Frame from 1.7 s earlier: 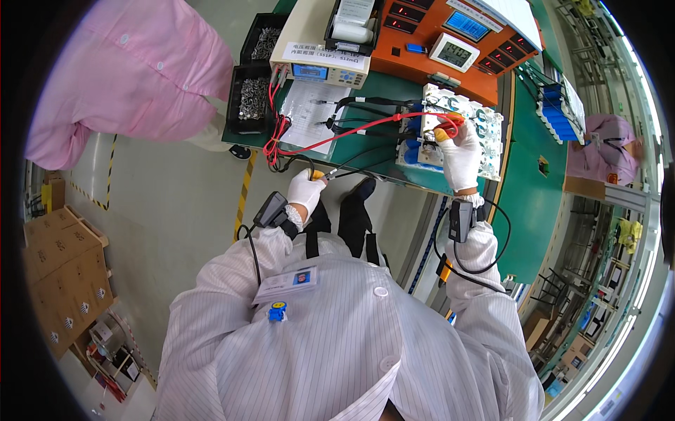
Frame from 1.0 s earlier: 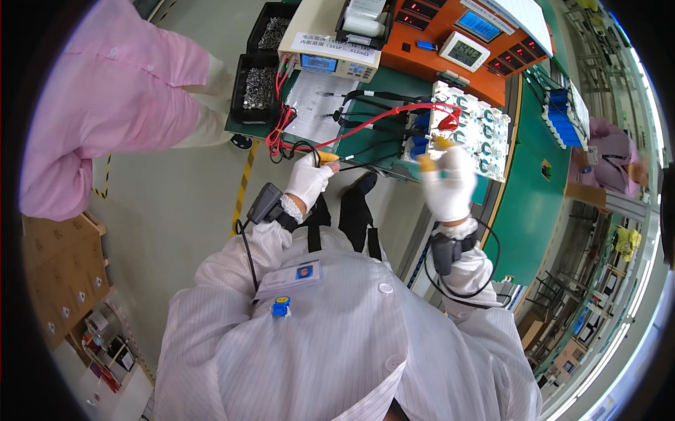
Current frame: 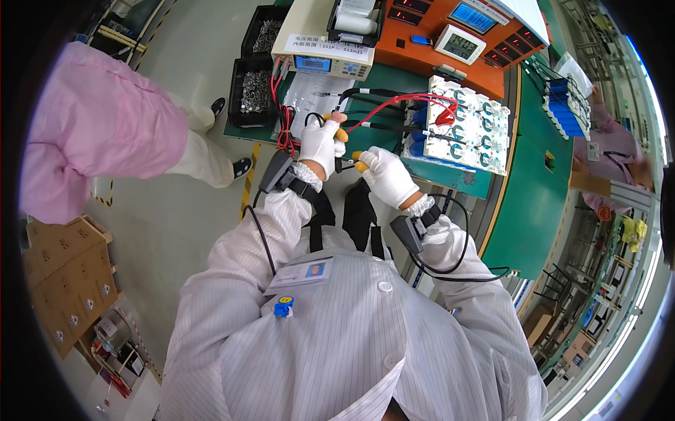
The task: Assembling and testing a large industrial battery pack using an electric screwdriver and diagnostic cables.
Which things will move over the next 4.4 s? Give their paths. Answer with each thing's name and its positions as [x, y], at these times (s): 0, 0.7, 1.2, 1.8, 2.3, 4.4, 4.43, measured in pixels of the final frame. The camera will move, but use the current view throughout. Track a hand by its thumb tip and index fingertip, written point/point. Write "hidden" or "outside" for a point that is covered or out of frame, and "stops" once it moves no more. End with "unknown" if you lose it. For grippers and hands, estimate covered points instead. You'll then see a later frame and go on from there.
black alligator clip test lead: [333, 116] [335, 113] [332, 115] [330, 116] [330, 116] [304, 119] [297, 117]
left hand: [337, 113]/[341, 120] [334, 106]/[338, 120] [332, 112]/[341, 121] [322, 112]/[333, 120] [321, 114]/[331, 122] [296, 112]/[304, 120] [293, 111]/[302, 118]
right hand: [361, 167]/[361, 160] [359, 178]/[359, 172] [361, 176]/[361, 172] [359, 177]/[363, 174] [361, 181]/[365, 177] [366, 176]/[368, 172] [368, 176]/[371, 172]

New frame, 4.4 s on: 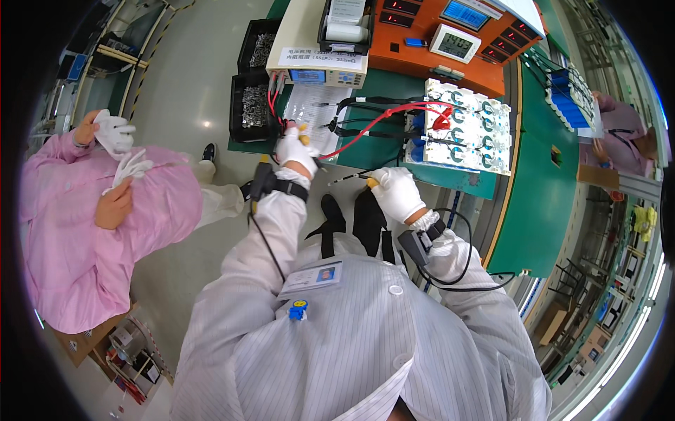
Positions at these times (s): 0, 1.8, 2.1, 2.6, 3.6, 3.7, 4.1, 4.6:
red alligator clip test lead: [442, 121] [442, 121] [442, 121] [455, 103] [446, 98] stops
black alligator clip test lead: [298, 128] [322, 125] [320, 139] [329, 154] [329, 157] [330, 157] [339, 165] [350, 161]
left hand: [294, 123]/[303, 129] [323, 128]/[313, 126] [330, 143]/[323, 142] [336, 160]/[328, 157] [336, 159]/[330, 161] [337, 160]/[332, 161] [347, 167]/[345, 162] [361, 162]/[361, 165]
right hand: [371, 184]/[374, 180] [431, 155]/[441, 138] [444, 128]/[469, 100] [449, 109]/[457, 90] [443, 104]/[450, 87] [447, 105]/[455, 87] [364, 170]/[363, 160] [371, 165]/[367, 160]

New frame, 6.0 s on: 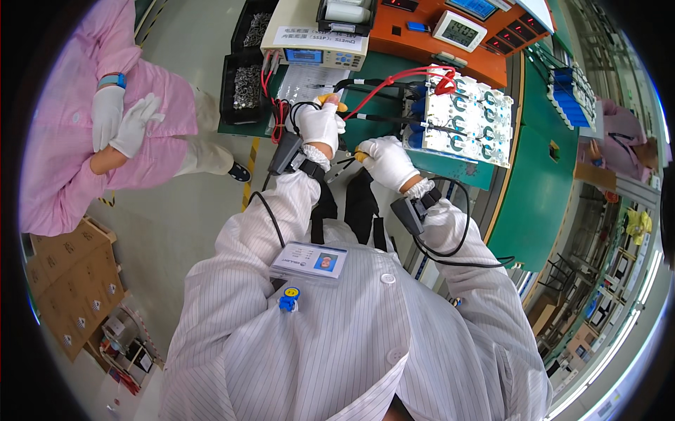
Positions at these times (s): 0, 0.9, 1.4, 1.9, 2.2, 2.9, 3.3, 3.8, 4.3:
black alligator clip test lead: [330, 102] [326, 108] [325, 110] [322, 108] [307, 106] [339, 138] [348, 139] [313, 129] [310, 94]
left hand: [335, 96]/[338, 102] [315, 106]/[328, 113] [317, 108]/[326, 113] [311, 103]/[322, 112] [291, 99]/[304, 106] [350, 141]/[351, 139] [358, 139]/[357, 140] [325, 133]/[320, 132] [308, 109]/[301, 106]
right hand: [364, 158]/[361, 153] [364, 162]/[364, 155] [364, 162]/[366, 156] [363, 162]/[363, 155] [361, 154]/[363, 150] [375, 149]/[375, 144] [377, 148]/[371, 142] [368, 147]/[370, 131] [360, 147]/[367, 123]

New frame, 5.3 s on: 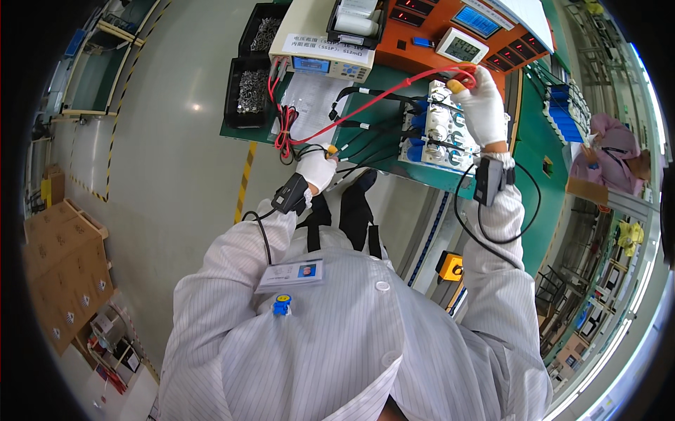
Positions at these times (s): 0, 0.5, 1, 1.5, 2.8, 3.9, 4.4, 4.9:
red alligator clip test lead: [465, 79] [451, 83] stops
black alligator clip test lead: [328, 153] [330, 152] [340, 147] [345, 138] [330, 102] [324, 108] stops
left hand: [335, 158]/[331, 153] [339, 156]/[335, 150] [354, 149]/[352, 143] [357, 140]/[357, 141] [329, 96]/[335, 98] [320, 102]/[325, 108] [318, 103]/[324, 105] [314, 102]/[319, 110]
right hand: [450, 81]/[456, 68] [458, 88]/[475, 77] [363, 154]/[360, 144] [361, 145]/[361, 136] [362, 155]/[361, 151] [366, 158]/[366, 153] stops

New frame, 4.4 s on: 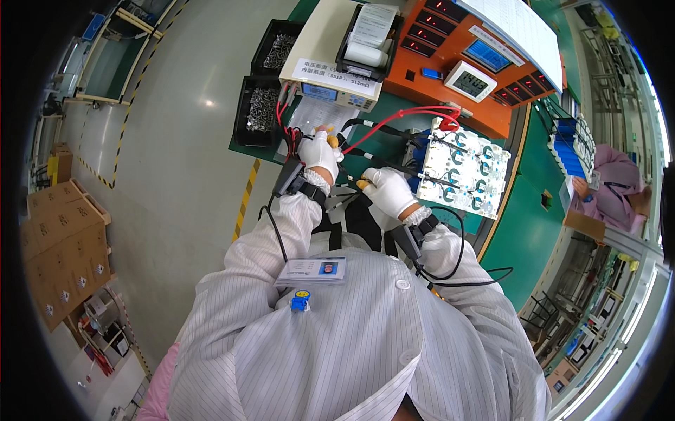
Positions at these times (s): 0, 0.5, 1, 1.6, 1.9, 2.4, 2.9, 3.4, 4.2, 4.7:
black alligator clip test lead: [327, 132] [325, 131] [323, 132] [302, 131] [331, 157] [339, 161] [346, 169] stops
left hand: [323, 127]/[329, 130] [320, 125]/[324, 134] [318, 125]/[321, 134] [298, 127]/[306, 125] [339, 162]/[343, 160] [349, 162]/[352, 162] [357, 171]/[358, 168] [357, 168]/[361, 169] [353, 172]/[355, 168] [353, 168]/[355, 165]
right hand: [364, 185]/[364, 180] [366, 185]/[365, 179] [365, 184]/[365, 179] [376, 186]/[375, 182] [372, 178]/[372, 172] stops

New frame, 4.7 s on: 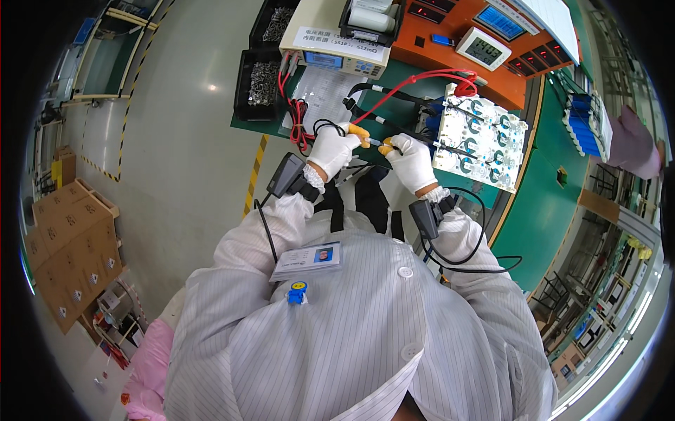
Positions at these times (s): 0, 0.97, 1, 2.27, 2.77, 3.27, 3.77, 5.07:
red alligator clip test lead: [465, 87] [465, 87] [465, 87] [465, 87] [465, 87] [465, 87] [465, 87] [262, 223]
black alligator clip test lead: [355, 136] [358, 136] [357, 136] [311, 123] [325, 142] [329, 147] [318, 160] [253, 197]
thick black battery cable with metal terminal: [384, 144] [383, 145] [383, 145] [380, 147] [387, 146] [384, 158] hidden hidden
left hand: [363, 138]/[365, 135] [367, 142]/[367, 136] [366, 143]/[366, 135] [325, 125]/[326, 124] [334, 139]/[336, 141] [343, 149]/[343, 147] [322, 145]/[334, 132] [268, 206]/[267, 208]
right hand: [388, 150]/[387, 142] [386, 151]/[387, 144] [386, 150]/[387, 144] [384, 152]/[387, 145] [389, 154]/[391, 147] [390, 159]/[387, 150] [463, 102]/[491, 80] [437, 42]/[436, 43]

